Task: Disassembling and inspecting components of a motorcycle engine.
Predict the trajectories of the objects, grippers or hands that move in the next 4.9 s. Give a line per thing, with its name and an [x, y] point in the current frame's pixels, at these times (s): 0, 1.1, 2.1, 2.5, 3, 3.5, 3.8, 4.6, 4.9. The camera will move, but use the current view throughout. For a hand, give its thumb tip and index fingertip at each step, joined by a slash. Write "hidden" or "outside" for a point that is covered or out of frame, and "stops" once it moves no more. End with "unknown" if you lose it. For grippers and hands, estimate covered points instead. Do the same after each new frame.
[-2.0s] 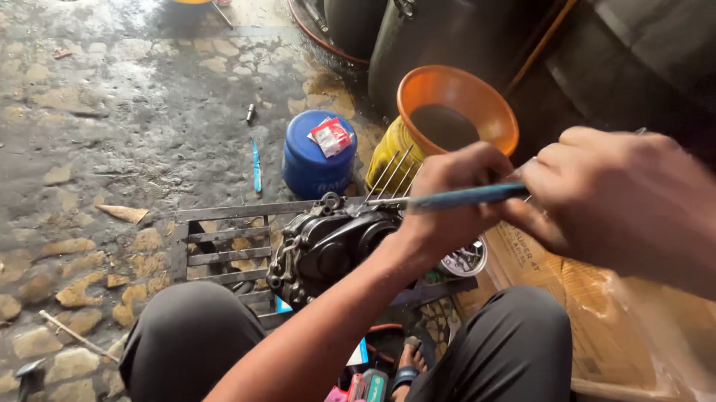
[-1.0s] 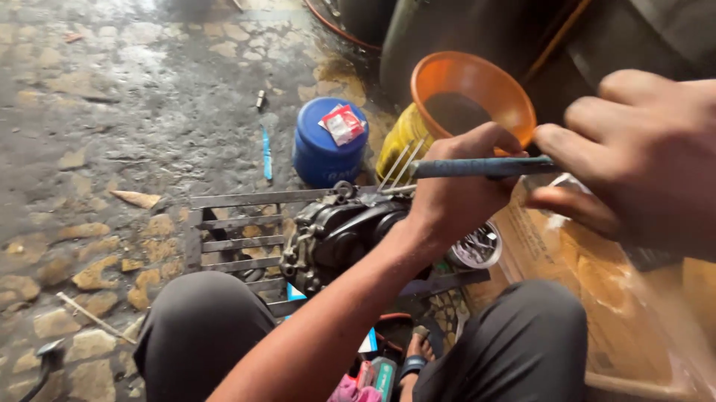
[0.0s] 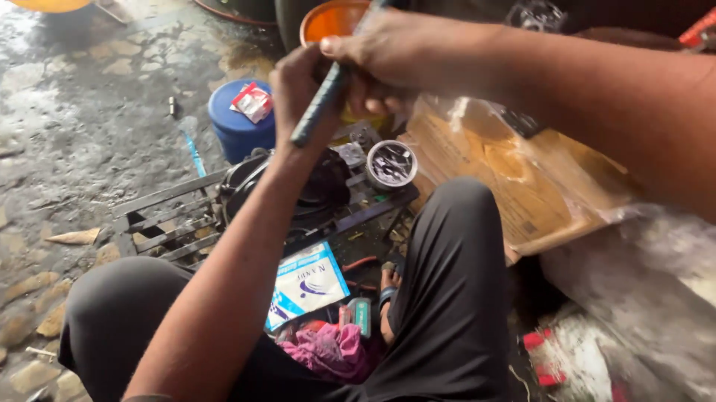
T-handle socket wrench with blue grip: [341, 65] [318, 65] [344, 67] [334, 73] [336, 71] [339, 85] [339, 95] [315, 91] [320, 86]
left hand: [347, 66]/[342, 61] [329, 74]/[319, 82] [327, 102]/[333, 82] [330, 100]/[330, 77] [322, 154]/[301, 141] [334, 158]/[288, 144] [339, 133]/[270, 65] [299, 44]/[316, 23] [310, 47]/[338, 28]
right hand: [332, 50]/[347, 94] [318, 75]/[357, 60] [358, 108]/[377, 101] [312, 72]/[376, 108] [334, 129]/[327, 88] [290, 104]/[305, 59] [310, 91]/[348, 78] [337, 110]/[339, 113] [332, 113]/[336, 113]

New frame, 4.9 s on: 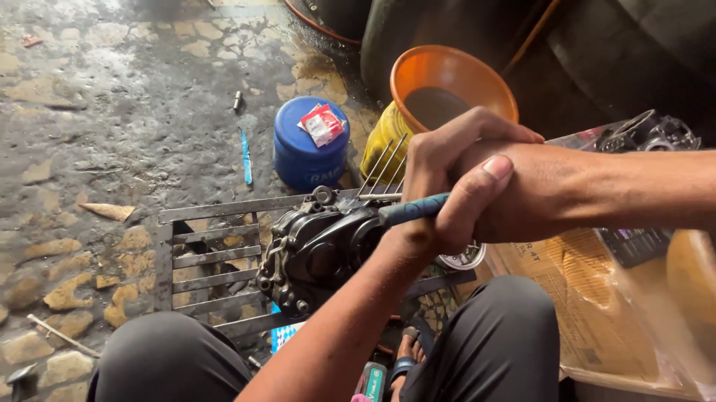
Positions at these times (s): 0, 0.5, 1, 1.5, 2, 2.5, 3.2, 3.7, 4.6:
T-handle socket wrench with blue grip: [464, 198] [455, 188] [453, 178] [463, 165] [485, 177] [570, 229] [552, 241] [559, 206] [567, 248]
left hand: [497, 179]/[519, 147] [512, 188]/[533, 166] [503, 167]/[527, 148] [516, 168]/[542, 170] [536, 159]/[546, 179] [402, 232]/[419, 204] [424, 252]/[428, 225] [436, 239]/[413, 233] [437, 241]/[417, 236]
right hand: [458, 220]/[461, 220] [454, 201]/[439, 205] [461, 199]/[464, 217] [482, 192]/[466, 200] [443, 209]/[449, 212] [602, 254]/[605, 256] [548, 264]/[574, 261] [554, 236]/[524, 216] [534, 253]/[564, 252]

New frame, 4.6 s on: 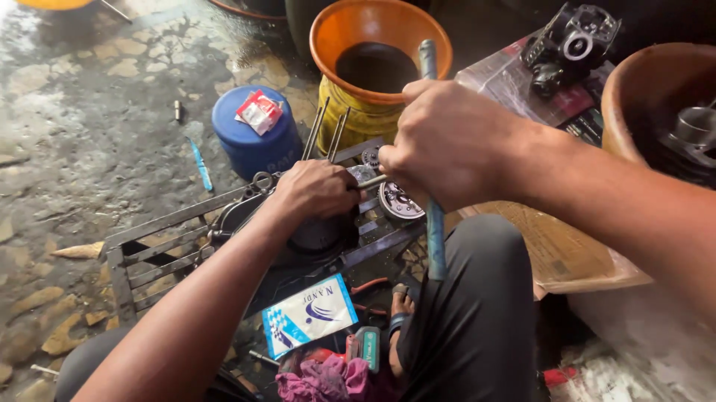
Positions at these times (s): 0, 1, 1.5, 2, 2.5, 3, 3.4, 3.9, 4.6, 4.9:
T-handle socket wrench with blue grip: [432, 165] [412, 199] [435, 211] [443, 218] [441, 234] [437, 229] [431, 224] [436, 220] [419, 211] [456, 211]
left hand: [361, 196]/[348, 197] [360, 233]/[356, 223] [433, 215]/[428, 201] [456, 221]/[445, 206] [451, 222]/[442, 213] [445, 225]/[437, 212] [426, 228]/[426, 208] [423, 229]/[422, 211] [378, 246]/[366, 207] [336, 252]/[313, 173]
right hand: [407, 179]/[429, 169] [421, 223]/[390, 216] [472, 231]/[432, 183] [521, 226]/[457, 214] [521, 227]/[441, 279] [465, 201]/[467, 191] [474, 209]/[391, 248] [445, 260]/[475, 227] [461, 214]/[430, 223] [438, 226]/[421, 196]

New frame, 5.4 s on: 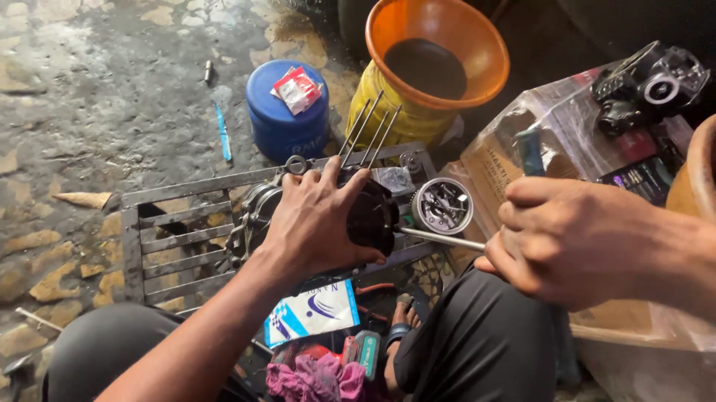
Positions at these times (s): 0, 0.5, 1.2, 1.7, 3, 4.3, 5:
T-handle socket wrench with blue grip: [545, 255] [548, 253] [536, 269] [529, 262] [554, 340] [525, 311] [516, 397]
left hand: [378, 264]/[371, 163] [393, 267]/[380, 168] [626, 320]/[528, 210] [614, 305]/[525, 234] outside/[529, 304] [556, 367]/[524, 250] outside/[490, 362]
right hand: [485, 264]/[535, 245] [489, 277]/[529, 262] [522, 272]/[528, 252] [536, 264]/[539, 242] [538, 327]/[557, 320] [528, 318]/[534, 295] [529, 393]/[522, 361]

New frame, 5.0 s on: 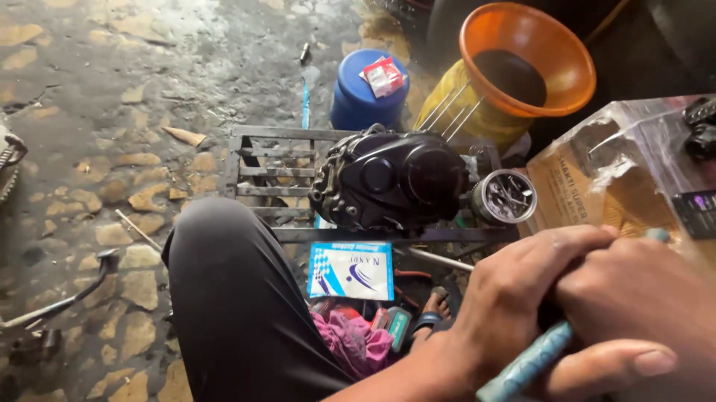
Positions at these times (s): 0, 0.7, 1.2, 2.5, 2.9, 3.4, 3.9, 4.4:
T-handle socket wrench with blue grip: [576, 320] [550, 331] [510, 307] [473, 315] [468, 300] [473, 296] [481, 268] [461, 236]
left hand: [603, 356]/[574, 255] [610, 371]/[572, 267] [541, 280]/[557, 241] [488, 328]/[510, 238] [459, 315]/[449, 212] [484, 275]/[471, 224] [507, 280]/[487, 186] [453, 173]/[477, 148]
right hand: [578, 347]/[576, 320] [532, 321]/[536, 309] [490, 323]/[491, 326] [455, 321]/[440, 315] [463, 322]/[486, 305] [467, 296]/[482, 297] [481, 277]/[494, 259] [472, 268]/[468, 265]

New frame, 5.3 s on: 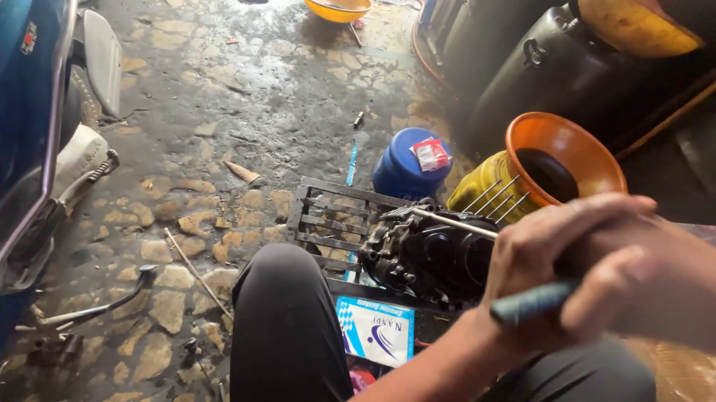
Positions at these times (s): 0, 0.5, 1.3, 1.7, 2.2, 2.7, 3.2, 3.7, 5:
T-handle socket wrench with blue grip: [582, 285] [536, 238] [542, 203] [525, 202] [538, 228] [530, 223] [526, 222] [573, 171] [539, 179]
left hand: [601, 258]/[601, 211] [533, 199]/[517, 144] [569, 166]/[550, 201] [470, 174]/[476, 211] [427, 241]/[401, 207] [426, 239]/[399, 207] [425, 235]/[400, 206] [448, 202]/[439, 206] [456, 213]/[442, 217]
right hand: [571, 287]/[540, 270] [544, 265]/[533, 256] [521, 244]/[517, 262] [557, 190]/[521, 170] [486, 257]/[517, 225] [502, 249]/[523, 241] [502, 242]/[510, 227] [565, 205]/[571, 191] [533, 196]/[523, 192]

